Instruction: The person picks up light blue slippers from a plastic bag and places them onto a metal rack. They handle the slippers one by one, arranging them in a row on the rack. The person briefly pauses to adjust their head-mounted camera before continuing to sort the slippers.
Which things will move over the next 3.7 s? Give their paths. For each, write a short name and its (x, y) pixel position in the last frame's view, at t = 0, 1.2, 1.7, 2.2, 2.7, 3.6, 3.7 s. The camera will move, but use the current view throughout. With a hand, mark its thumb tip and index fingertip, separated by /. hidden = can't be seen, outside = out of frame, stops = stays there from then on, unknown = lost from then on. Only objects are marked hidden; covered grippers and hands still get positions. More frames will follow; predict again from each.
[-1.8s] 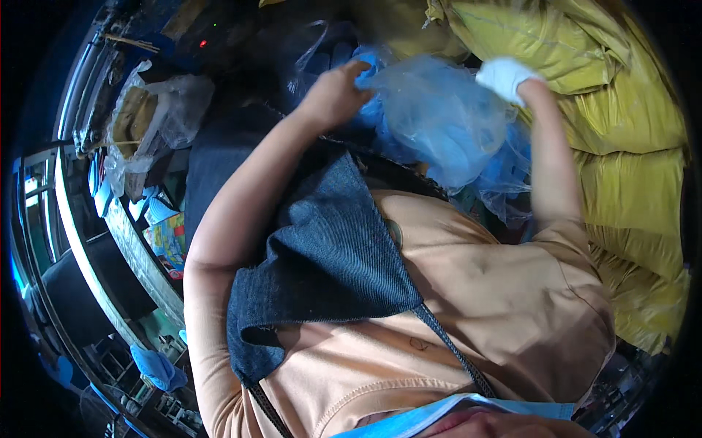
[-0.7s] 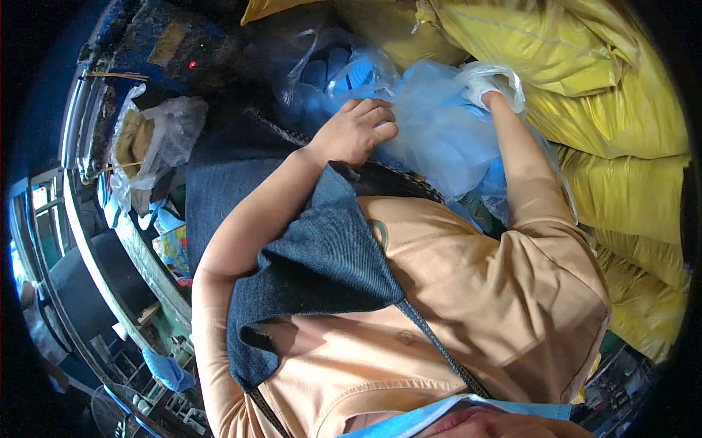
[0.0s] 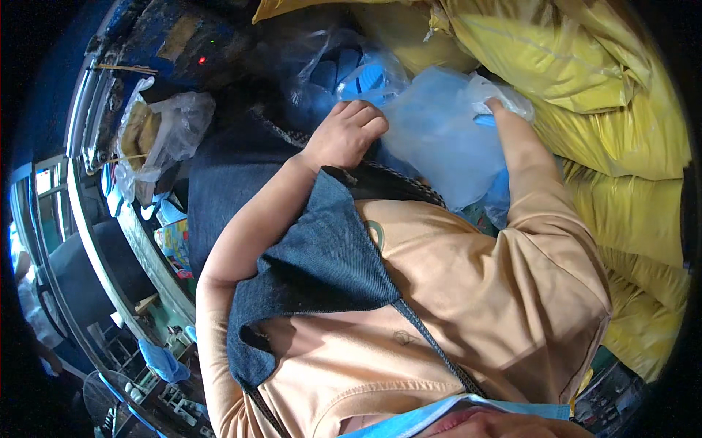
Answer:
stack of light blue insoles: hidden (435, 31) (259, 87) (151, 174) (151, 256) (159, 264) (159, 264)
left hand: (370, 138)/(381, 130) (389, 129)/(382, 82) (280, 54)/(307, 33) (143, 153)/(160, 120) (130, 253)/(132, 240) (388, 157)/(424, 134) (387, 157)/(418, 138)
right hand: (477, 104)/(475, 93) (456, 69)/(463, 31) (306, 101)/(329, 16) (449, 59)/(447, 52) (476, 108)/(471, 97) (461, 84)/(454, 64) (456, 96)/(448, 81)

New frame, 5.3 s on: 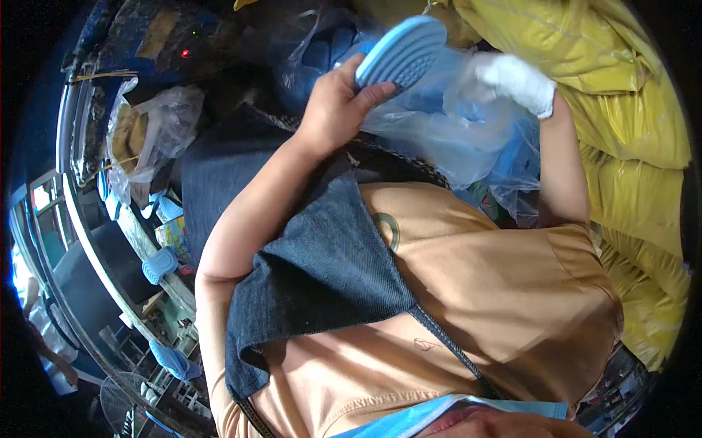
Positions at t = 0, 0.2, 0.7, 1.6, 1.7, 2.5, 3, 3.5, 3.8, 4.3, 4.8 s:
stack of light blue insoles: (401, 55) (412, 68) (404, 73) (378, 68) (366, 62) (363, 74) (371, 92) (347, 72) (352, 96) (357, 75) (352, 80)
light blue insole: hidden hidden hidden hidden hidden (466, 49) (371, 52) (455, 23) (378, 52) hidden hidden
left hand: (394, 95)/(386, 74) (392, 99)/(386, 78) (386, 104)/(383, 78) (374, 84)/(372, 69) (365, 79)/(364, 67) (349, 53)/(362, 48) (367, 56)/(366, 42) (288, 41)/(340, 31) (283, 30)/(364, 25) (332, 47)/(345, 39) (333, 57)/(343, 48)
right hand: (477, 69)/(464, 81) (460, 119)/(455, 117) (450, 136)/(451, 129) (465, 106)/(461, 96) (472, 100)/(464, 85) (475, 53)/(462, 43) (502, 56)/(500, 49) (508, 39)/outside (397, 9)/outside (459, 106)/(456, 104) (441, 161)/(433, 145)

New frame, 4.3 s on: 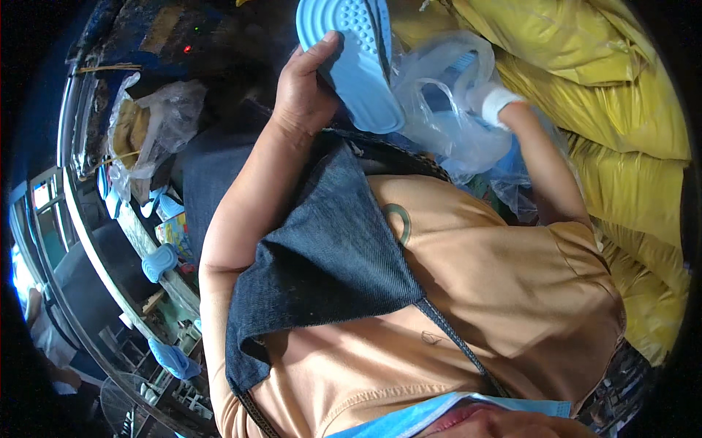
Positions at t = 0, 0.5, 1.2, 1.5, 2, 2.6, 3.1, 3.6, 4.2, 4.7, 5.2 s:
stack of light blue insoles: (356, 68) (353, 73) (355, 75) (356, 76) (356, 76) (352, 76) (352, 72) (348, 70) (349, 69) (344, 63) (342, 61)
right hand: (457, 100)/(454, 98) (441, 156)/(432, 141) (465, 146)/(464, 140) (471, 147)/(466, 142) (468, 148)/(467, 143) (461, 118)/(459, 105) (472, 93)/(468, 84) (469, 92)/(462, 82) (470, 51)/(474, 41) (461, 46)/(464, 40) (494, 59)/(498, 63)

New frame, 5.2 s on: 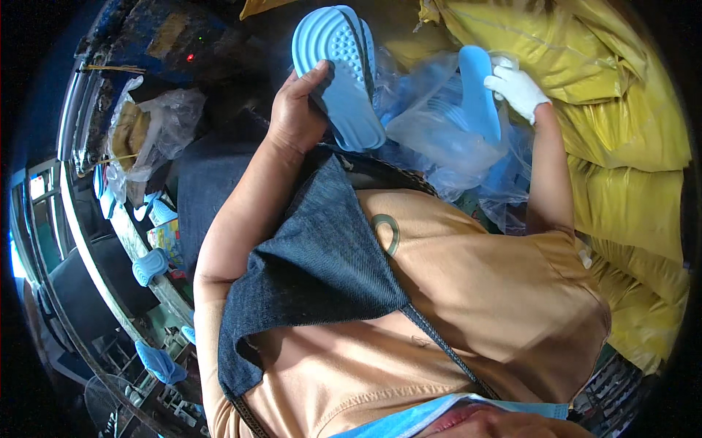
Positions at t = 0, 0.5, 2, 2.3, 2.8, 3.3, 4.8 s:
stack of light blue insoles: (340, 79) (322, 84) (150, 257) (151, 261) (142, 274) stops
light blue insole: (478, 94) (426, 8) hidden hidden hidden hidden hidden
left hand: (322, 65)/(331, 57) (288, 56)/(319, 46) (156, 314)/(160, 301) (162, 290)/(166, 310) (162, 300)/(158, 302) (101, 211)/(94, 165) (152, 233)/(146, 258)
right hand: (488, 82)/(492, 85) (472, 23)/(443, 3) (149, 244)/(152, 241) (149, 244)/(152, 241) (144, 234)/(130, 230) unknown

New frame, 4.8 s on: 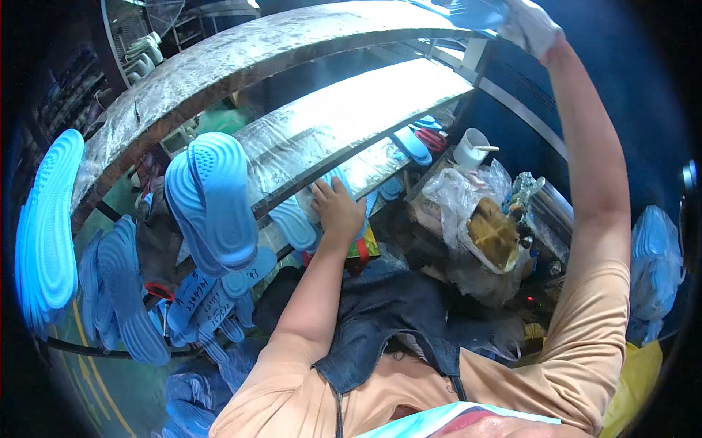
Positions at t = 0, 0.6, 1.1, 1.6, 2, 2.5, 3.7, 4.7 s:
light blue insole: (478, 13) (460, 25) (494, 31) hidden hidden hidden hidden hidden
light blue insole: hidden hidden (390, 218) (530, 261) (530, 224) (553, 123) hidden hidden
light blue insole: hidden hidden hidden hidden hidden hidden (326, 196) (528, 275)
left hand: (364, 199)/(332, 178) (360, 200)/(333, 179) (380, 202)/(395, 187) (519, 245)/(533, 253) (374, 210)/(353, 194) (304, 207)/(278, 195) (326, 214)/(310, 193) (508, 305)/(519, 258)
right hand: outside/(487, 4) (428, 15)/(437, 4) (568, 114)/(564, 90) (578, 183)/(573, 168) (561, 199)/(553, 198) (569, 109)/(559, 101) (447, 103)/(433, 69) (522, 301)/(515, 287)

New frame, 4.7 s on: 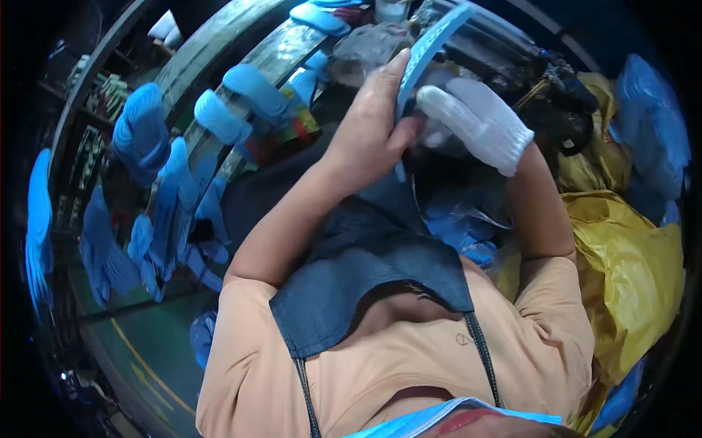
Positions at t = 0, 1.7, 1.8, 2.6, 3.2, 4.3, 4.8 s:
light blue insole: (422, 71) outside outside outside stops
light blue insole: hidden hidden hidden (261, 74) (453, 86) outside outside
left hand: (421, 119)/(405, 58) (288, 85)/(257, 80) (287, 86)/(257, 80) (261, 85)/(252, 73) (429, 69)/(458, 69) (241, 118)/(227, 115) (245, 115)/(232, 111)

